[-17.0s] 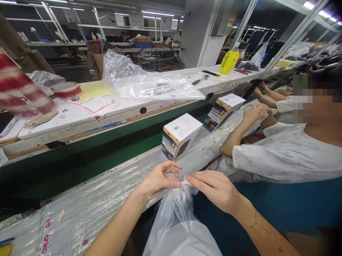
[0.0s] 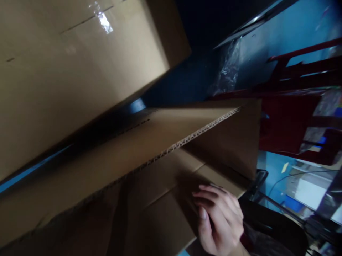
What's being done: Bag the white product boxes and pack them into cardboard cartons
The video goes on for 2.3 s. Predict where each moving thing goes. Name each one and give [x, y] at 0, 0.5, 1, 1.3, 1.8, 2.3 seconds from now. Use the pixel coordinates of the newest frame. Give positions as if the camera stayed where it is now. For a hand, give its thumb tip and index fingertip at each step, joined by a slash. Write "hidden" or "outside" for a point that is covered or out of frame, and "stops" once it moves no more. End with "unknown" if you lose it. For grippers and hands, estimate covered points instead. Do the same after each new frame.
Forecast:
open brown cardboard carton: [160, 178] outside hidden hidden hidden hidden

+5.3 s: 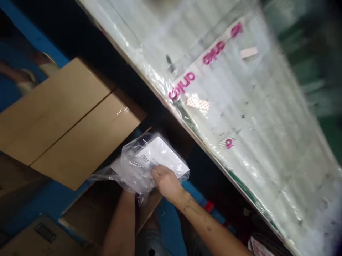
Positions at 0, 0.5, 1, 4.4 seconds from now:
bagged white Thunder Trail Pro box: [162, 159] [163, 144] [161, 145] hidden
open brown cardboard carton: [110, 208] [110, 208] [122, 198] hidden
right hand: [152, 176]/[152, 180] [167, 160]/[173, 146] [178, 141]/[182, 136] unknown

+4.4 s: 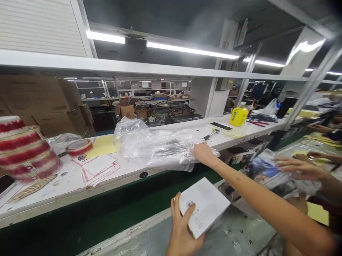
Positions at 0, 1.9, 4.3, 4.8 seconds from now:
white Thunder Trail Pro box: [204, 207] outside hidden hidden
left hand: [201, 237]/[193, 206] outside unknown

